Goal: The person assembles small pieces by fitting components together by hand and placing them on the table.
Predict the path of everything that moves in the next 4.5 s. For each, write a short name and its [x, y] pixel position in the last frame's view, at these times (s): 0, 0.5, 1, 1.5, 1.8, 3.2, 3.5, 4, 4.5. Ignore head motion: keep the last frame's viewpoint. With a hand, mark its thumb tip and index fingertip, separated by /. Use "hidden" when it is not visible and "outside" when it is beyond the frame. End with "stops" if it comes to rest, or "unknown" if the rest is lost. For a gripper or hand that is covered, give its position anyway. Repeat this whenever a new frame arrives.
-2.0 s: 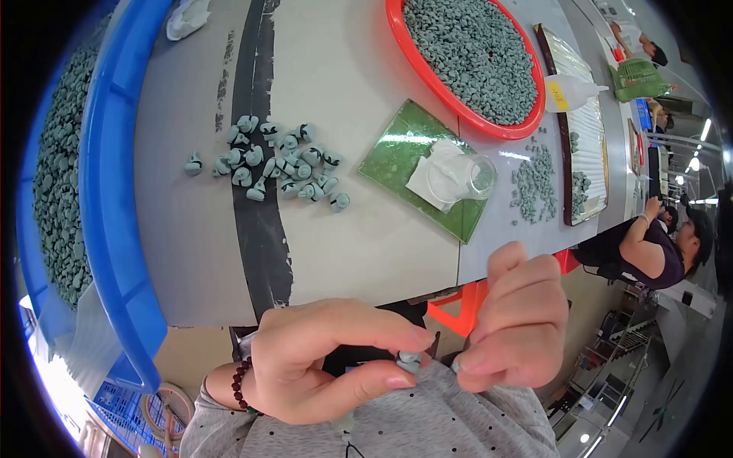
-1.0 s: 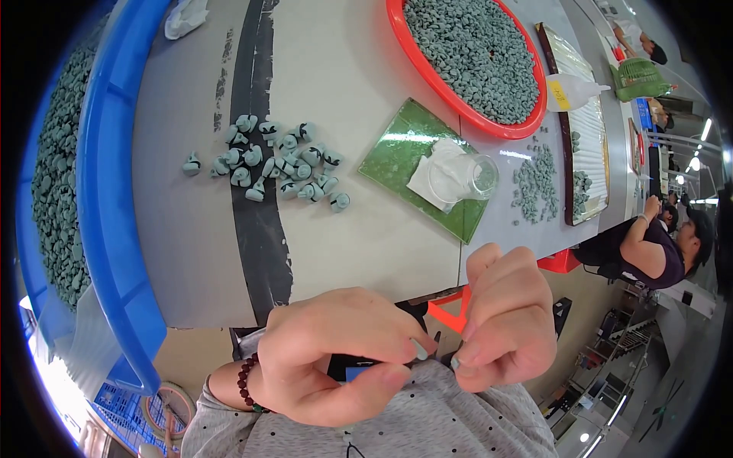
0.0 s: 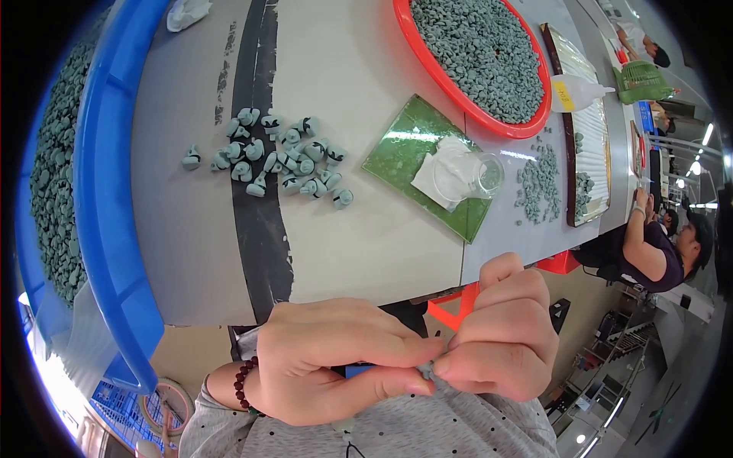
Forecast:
grey-green toy body with black stripe: [427, 371] [437, 375] [441, 369] [442, 376] [443, 381] hidden [444, 369] [446, 374] [441, 372]
left hand: [422, 390]/[423, 349] [426, 388]/[429, 351] [423, 381]/[427, 355] [427, 388]/[427, 361] [430, 395]/[420, 370] [405, 370]/[444, 366] [412, 371]/[432, 347] [416, 379]/[442, 355] [422, 390]/[413, 389]
right hand: [419, 352]/[441, 343] [436, 365]/[452, 353] [440, 365]/[461, 356] [437, 376]/[454, 365] [435, 374]/[452, 370] [436, 373]/[452, 360] [435, 373]/[452, 360] [425, 392]/[448, 368] [427, 405]/[443, 367]

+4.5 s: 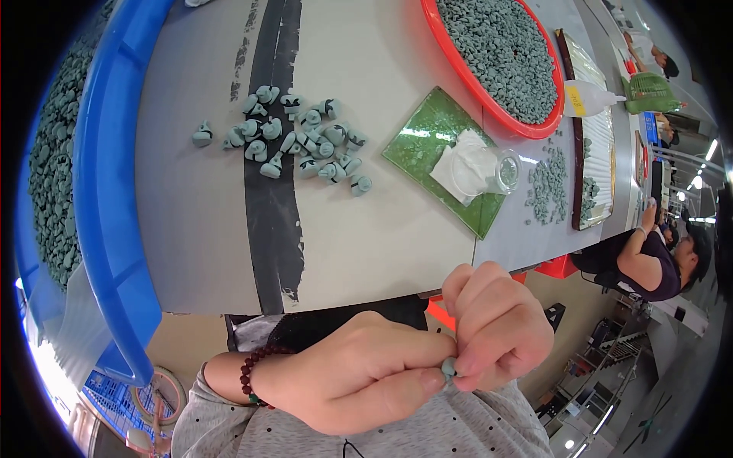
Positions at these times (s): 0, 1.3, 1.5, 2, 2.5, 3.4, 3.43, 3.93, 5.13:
grey-green toy body with black stripe: [449, 368] [437, 400] [439, 404] [427, 404] [431, 397] hidden hidden hidden hidden
grey-green toy body with black stripe: [332, 172] [332, 172] [332, 172] [332, 172] [332, 172] [327, 184] [328, 187] hidden [432, 365]
tiny grey-green plastic part: hidden hidden hidden hidden hidden hidden hidden [520, 217] [434, 366]
left hand: [430, 385]/[419, 385] [406, 401]/[388, 384] [411, 409]/[392, 390] [399, 407]/[378, 389] [404, 400]/[377, 385] [327, 216]/[322, 185] [327, 217]/[319, 188] [439, 373]/[423, 359] [430, 360]/[413, 361]
right hand: [435, 401]/[452, 363] [414, 382]/[452, 384] [424, 389]/[451, 394] [415, 388]/[434, 396] [424, 381]/[435, 388] [595, 225]/[606, 215] [588, 227]/[600, 217] [526, 233]/[534, 221] [421, 356]/[441, 353]

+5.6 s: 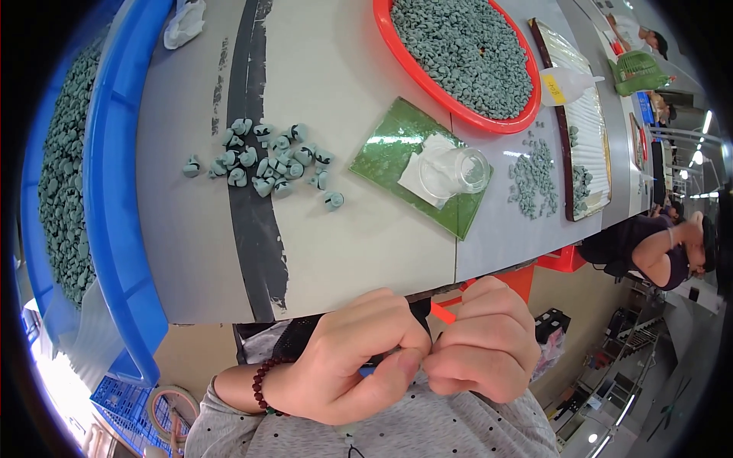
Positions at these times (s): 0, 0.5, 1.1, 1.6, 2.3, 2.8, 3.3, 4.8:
grey-green toy body with black stripe: hidden hidden [391, 346] [418, 359] [411, 359] [415, 363] [414, 367] [597, 190]
tiny grey-green plastic part: hidden hidden hidden [489, 192] [495, 373] [430, 369] hidden hidden
left hand: [402, 355]/[403, 361] [405, 355]/[404, 355] [403, 361]/[406, 348] [408, 377]/[426, 333] [409, 393]/[408, 339] [409, 395]/[408, 338] [409, 387]/[412, 337] [296, 237]/[269, 189]
right hand: [419, 362]/[430, 343] [407, 382]/[428, 352] [449, 302]/[479, 288] [503, 193]/[509, 188] [472, 341]/[486, 342] [411, 357]/[425, 360] [410, 365]/[424, 361] [589, 199]/[595, 185]

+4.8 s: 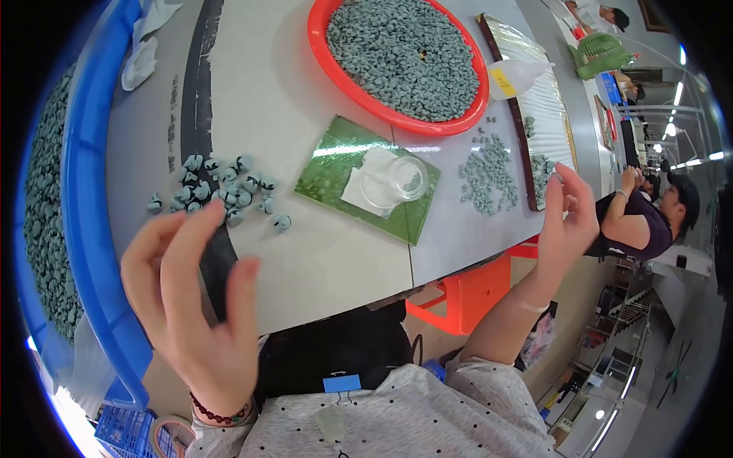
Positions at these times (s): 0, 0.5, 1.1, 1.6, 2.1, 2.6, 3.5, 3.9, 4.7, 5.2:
grey-green toy body with black stripe: hidden [183, 212] [175, 277] hidden hidden hidden hidden [361, 355] [362, 360] [370, 371]
tiny grey-green plastic part: hidden hidden [501, 200] [410, 339] [395, 347] [394, 357] [420, 242] [429, 193] [385, 375] [379, 373]
left hand: [254, 261]/[222, 221] [195, 238]/[187, 221] [204, 272]/[177, 264] [387, 355]/[388, 340] [373, 349]/[379, 335] [368, 355]/[377, 345] [348, 361]/[362, 339] [350, 374]/[358, 331] [353, 390]/[346, 346] [362, 398]/[352, 352]
right hand: [550, 186]/[555, 171] [528, 213]/[531, 203] [507, 209]/[512, 203] [410, 328]/[429, 323] [382, 347]/[405, 339] [392, 350]/[398, 342] [460, 211]/[461, 214] [452, 192]/[450, 186] [365, 385]/[386, 370] [366, 371]/[377, 370]

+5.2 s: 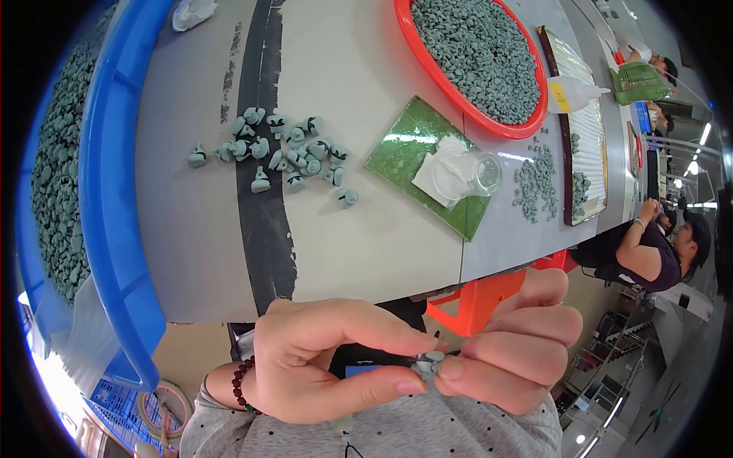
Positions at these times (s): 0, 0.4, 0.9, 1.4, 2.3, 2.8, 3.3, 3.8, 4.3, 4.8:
grey-green toy body with black stripe: [427, 365] [427, 365] [434, 367] [439, 366] [443, 372] [445, 376] [545, 266] hidden hidden hidden
grey-green toy body with black stripe: [294, 181] [294, 181] [294, 181] [294, 181] [294, 181] [294, 181] [294, 181] [297, 197] [418, 314] [421, 322]
tiny grey-green plastic part: hidden hidden hidden hidden hidden hidden hidden hidden [538, 221] [507, 273]
left hand: [412, 393]/[409, 344] [408, 381]/[413, 347] [411, 381]/[418, 343] [422, 374]/[430, 351] [410, 364]/[438, 356] [415, 364]/[437, 350] [382, 289]/[378, 263] [286, 208]/[277, 191] [388, 321]/[405, 323] [427, 360]/[442, 344]
right hand: [421, 365]/[439, 365] [442, 356]/[440, 364] [436, 357]/[439, 369] [437, 364]/[457, 352] [434, 362]/[453, 363] [436, 371]/[449, 371] [540, 263]/[553, 244] [584, 200]/[587, 191] [538, 233]/[540, 228] [432, 353]/[451, 362]

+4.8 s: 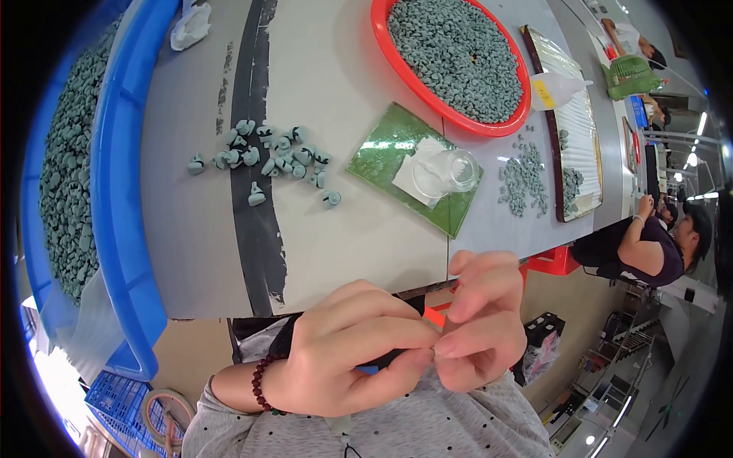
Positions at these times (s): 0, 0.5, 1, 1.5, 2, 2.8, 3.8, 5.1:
grey-green toy body with black stripe: [402, 314] [408, 322] [397, 305] [386, 343] [384, 355] [381, 347] [399, 352] [401, 367]
tiny grey-green plastic part: [494, 269] [430, 348] [462, 262] [483, 183] [480, 182] [478, 186] [408, 354] hidden
left hand: [413, 354]/[426, 337] [397, 344]/[410, 337] [397, 336]/[399, 323] [403, 367]/[389, 319] [383, 368]/[395, 347] [376, 375]/[367, 317] [396, 376]/[387, 330] [399, 387]/[395, 341]
right hand: [418, 348]/[433, 354] [426, 335]/[439, 335] [446, 311]/[460, 306] [485, 192]/[496, 182] [487, 188]/[498, 180] [487, 197]/[495, 185] [388, 344]/[407, 333] [395, 358]/[397, 366]

